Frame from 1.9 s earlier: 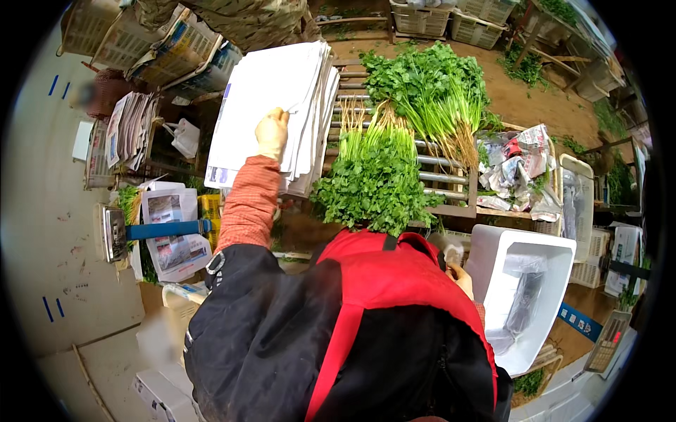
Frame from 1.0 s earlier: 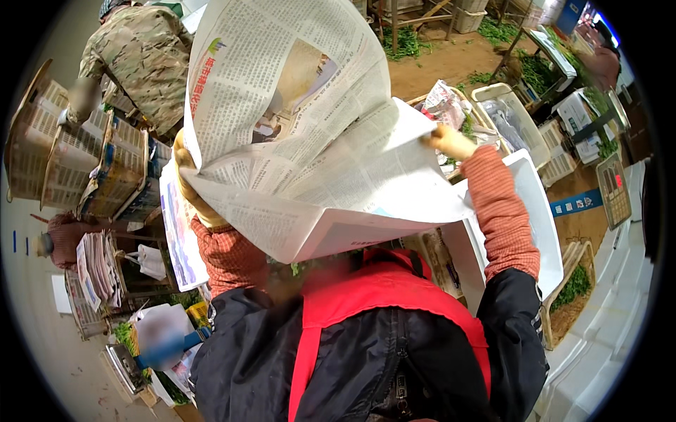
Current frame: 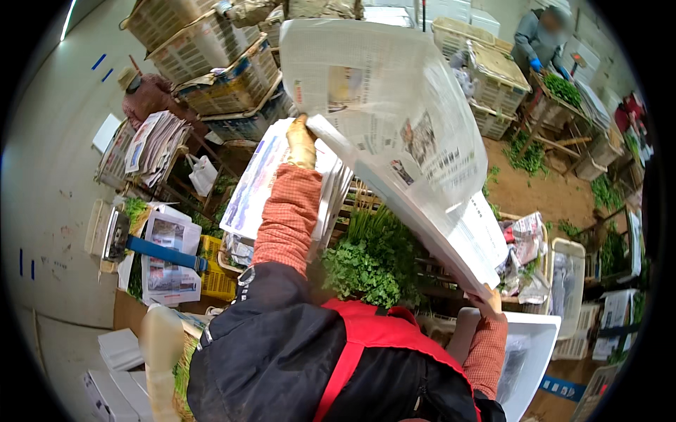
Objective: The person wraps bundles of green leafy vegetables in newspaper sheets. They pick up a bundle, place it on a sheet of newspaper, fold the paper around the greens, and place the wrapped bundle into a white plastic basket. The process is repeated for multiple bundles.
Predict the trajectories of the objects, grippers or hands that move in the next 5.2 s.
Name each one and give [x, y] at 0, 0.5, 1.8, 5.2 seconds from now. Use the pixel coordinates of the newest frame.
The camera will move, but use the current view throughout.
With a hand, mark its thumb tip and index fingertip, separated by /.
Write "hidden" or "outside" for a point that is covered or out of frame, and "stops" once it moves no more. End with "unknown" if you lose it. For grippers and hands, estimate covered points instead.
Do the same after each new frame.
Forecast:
newspaper sheet with rocket photo and small cartoon: [459, 237] [459, 283] [484, 405] [531, 402]
newspaper sheet with light blue ad and red characters: [380, 116] [318, 187] [435, 269] [435, 269]
left hand: [302, 115]/[308, 111] [228, 170]/[232, 173] [506, 388]/[503, 383] [568, 381]/[576, 372]
right hand: [470, 298]/[479, 290] [509, 307]/[507, 306] [489, 399]/[483, 397] unknown

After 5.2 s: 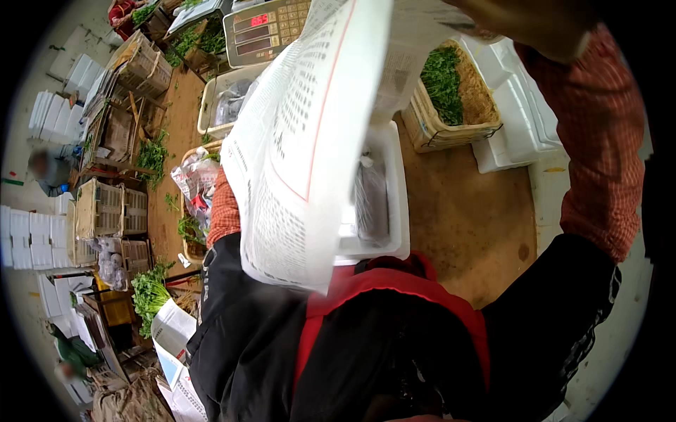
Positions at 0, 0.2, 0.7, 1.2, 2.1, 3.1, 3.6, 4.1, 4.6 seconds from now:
newspaper sheet with rocket photo and small cartoon: [306, 148] [251, 176] [326, 147] [304, 149] [309, 165] [327, 143] [321, 155] stops
newspaper sheet with light blue ad and red characters: [177, 359] [177, 359] [177, 359] [177, 359] [177, 359] [177, 359] [201, 379] [178, 371] [232, 346]
left hand: [270, 100]/[262, 89] [291, 136]/[291, 128] [240, 123]/[248, 120] [242, 154]/[229, 149] [239, 156]/[234, 147] [286, 204]/[279, 196] [191, 355]/[175, 362] [154, 384]/[147, 381] [298, 370]/[292, 361]

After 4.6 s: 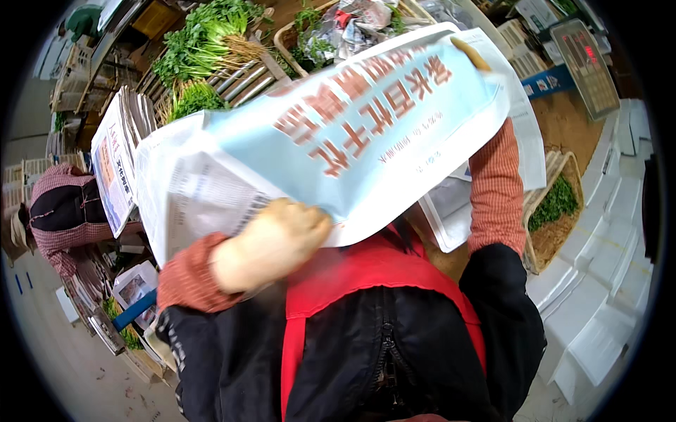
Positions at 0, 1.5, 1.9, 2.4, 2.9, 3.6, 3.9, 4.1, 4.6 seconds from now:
newspaper sheet with light blue ad and red characters: [338, 142] [423, 154] [412, 168] [390, 166] [349, 116] stops
folded newspaper sheet with purple and orange pictures: [114, 158] [114, 158] [114, 158] [114, 158] [119, 163] [95, 73] outside outside outside
left hand: [308, 239]/[317, 225] [391, 124]/[388, 116] [392, 140]/[387, 136] [389, 116]/[386, 111] [130, 163]/[125, 169] [47, 82]/[51, 76] outside outside unknown
right hand: [474, 76]/[457, 51] [469, 233]/[480, 221] [484, 224]/[496, 209] [419, 198]/[416, 192] [434, 140]/[432, 129] [366, 83]/[363, 70] outside outside [479, 89]/[496, 81]

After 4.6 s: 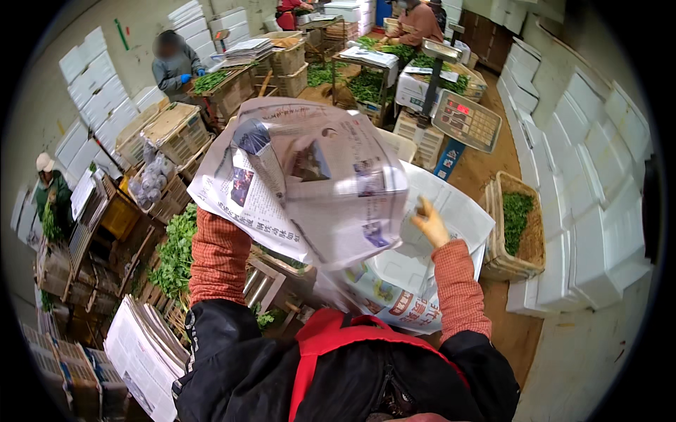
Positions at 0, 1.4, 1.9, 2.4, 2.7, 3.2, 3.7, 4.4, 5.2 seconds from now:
folded newspaper sheet with purple and orange pictures: [306, 179] [473, 257] [480, 284] [451, 276] [450, 267] [443, 255] stops
newspaper sheet with blue-green photo: [143, 359] [143, 359] [143, 359] [143, 359] [143, 359] [141, 362] [101, 320] [302, 232] [361, 233]
newspaper sheet with colorful cartoon ad: hidden hidden hidden hidden [149, 366] [140, 363] [102, 325] [289, 215] [335, 229]
left hand: [235, 126]/[243, 114] [494, 216]/[491, 214] [470, 296]/[470, 278] [425, 293]/[423, 283] [190, 323]/[186, 322] [144, 357]/[144, 361] [66, 319]/[61, 305] [318, 206]/[320, 210] [329, 218]/[329, 220]
right hand: [410, 211]/[417, 195] [496, 242]/[492, 243] [516, 305]/[515, 303] [485, 256]/[484, 245] [459, 264]/[457, 254] [364, 241]/[359, 233] [237, 260]/[226, 242] [328, 201]/[330, 197] [392, 246]/[391, 247]

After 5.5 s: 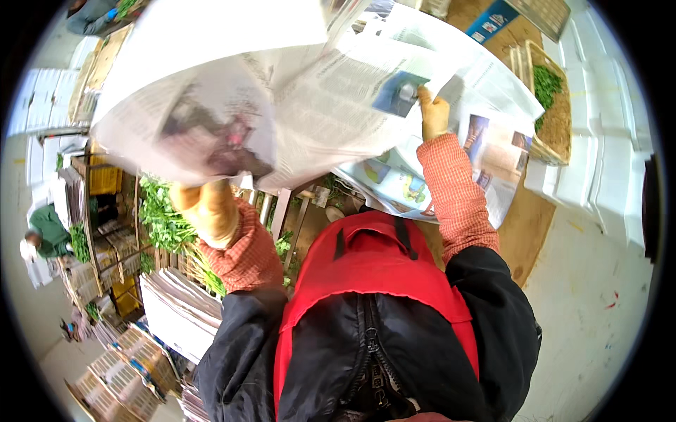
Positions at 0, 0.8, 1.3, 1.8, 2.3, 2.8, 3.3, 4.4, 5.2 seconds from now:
newspaper sheet with blue-green photo: [375, 84] [395, 82] [357, 97] [383, 81] [373, 81] [363, 80] [350, 80] stops
newspaper sheet with colorful cartoon ad: [222, 100] [178, 157] [168, 179] [170, 139] [272, 146] [306, 139] [501, 99] [417, 141] [415, 136]
left hand: [215, 171]/[206, 153] [127, 234]/[125, 230] [49, 238]/[47, 219] unknown
right hand: [419, 89]/[414, 96] [440, 89]/[437, 90] [406, 116]/[417, 119] [374, 115]/[376, 100] [347, 101]/[337, 31] [478, 34]/[471, 19] [583, 217]/[586, 208] [443, 143]/[451, 126] [434, 123]/[433, 110]

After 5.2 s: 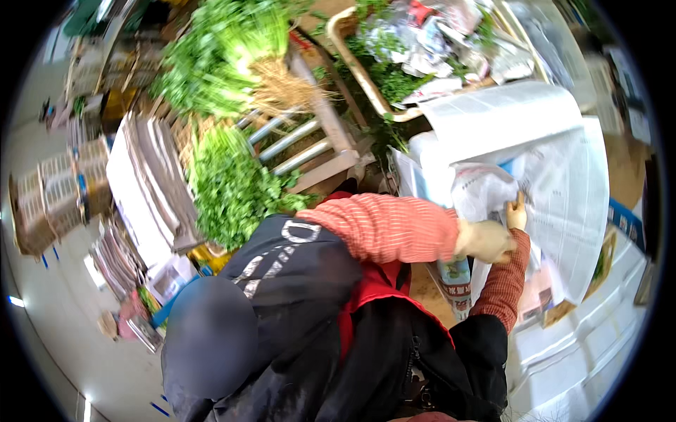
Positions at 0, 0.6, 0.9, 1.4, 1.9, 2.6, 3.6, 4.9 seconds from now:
newspaper sheet with colorful cartoon ad: [486, 195] [500, 188] hidden hidden hidden hidden hidden hidden
bunch of leafy greens: [230, 181] [230, 181] [230, 181] [230, 181] [230, 181] [230, 181] [230, 181] [251, 179]
left hand: [504, 261]/[509, 251] [194, 215]/[196, 211] [257, 235]/[251, 234] [263, 214]/[258, 216] [250, 213]/[245, 212] [268, 206]/[267, 207] [280, 224]/[283, 222] [240, 166]/[238, 178]
right hand: [509, 202]/[518, 191] [374, 115]/[379, 90] [344, 100]/[347, 94] [353, 91]/[356, 83] [363, 76]/[371, 72] [386, 45]/[390, 43] [395, 52]/[404, 49] [251, 157]/[268, 131]

